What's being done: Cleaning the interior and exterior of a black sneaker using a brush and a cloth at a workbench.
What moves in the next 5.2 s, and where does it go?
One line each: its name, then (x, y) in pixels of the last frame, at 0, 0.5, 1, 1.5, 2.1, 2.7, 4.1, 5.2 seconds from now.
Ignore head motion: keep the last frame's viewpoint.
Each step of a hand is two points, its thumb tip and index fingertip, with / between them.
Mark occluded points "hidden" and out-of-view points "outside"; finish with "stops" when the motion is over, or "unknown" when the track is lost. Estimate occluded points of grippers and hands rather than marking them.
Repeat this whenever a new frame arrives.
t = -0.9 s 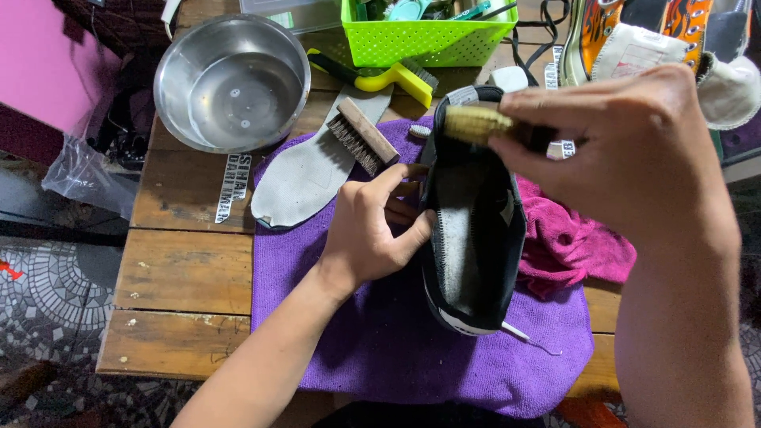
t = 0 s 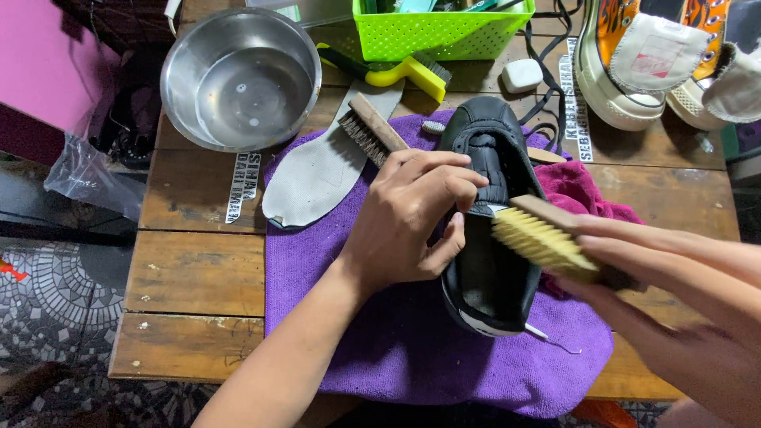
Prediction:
black sneaker: (490, 216) (492, 207) (493, 196) (481, 197) (485, 194) (483, 188) (481, 195) (472, 198)
wooden brush with yellow bristles: (553, 241) (505, 291) (501, 244) (486, 201) (487, 199) (469, 204) (502, 224) (504, 233)
left hand: (457, 216)/(469, 205) (446, 92)/(476, 96) (460, 209)/(471, 90) (432, 210)/(460, 98) (445, 214)/(459, 98) (444, 211)/(454, 90) (453, 212)/(456, 98) (449, 202)/(456, 104)
right hand: (567, 289)/(583, 246) (530, 325)/(526, 298) (537, 284)/(524, 254) (496, 240)/(493, 213) (491, 232)/(489, 181) (479, 229)/(468, 187) (525, 246)/(523, 249) (528, 249)/(527, 211)

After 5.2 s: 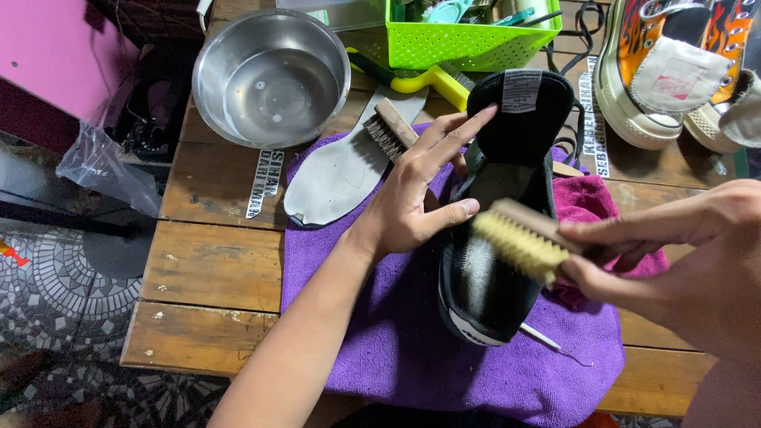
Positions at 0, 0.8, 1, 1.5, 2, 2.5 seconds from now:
black sneaker: (502, 204) (502, 203) (500, 203) (500, 205) (516, 210) (535, 133)
wooden brush with yellow bristles: (530, 240) (507, 251) (474, 250) (497, 202) (560, 185) (608, 172)
left hand: (479, 207)/(490, 112) (476, 204)/(489, 112) (473, 207)/(489, 109) (466, 214)/(496, 108) (469, 211)/(499, 116) (435, 191)/(472, 143)
right hand: (555, 257)/(556, 220) (529, 284)/(541, 261) (491, 276)/(488, 260) (500, 230)/(503, 226) unknown

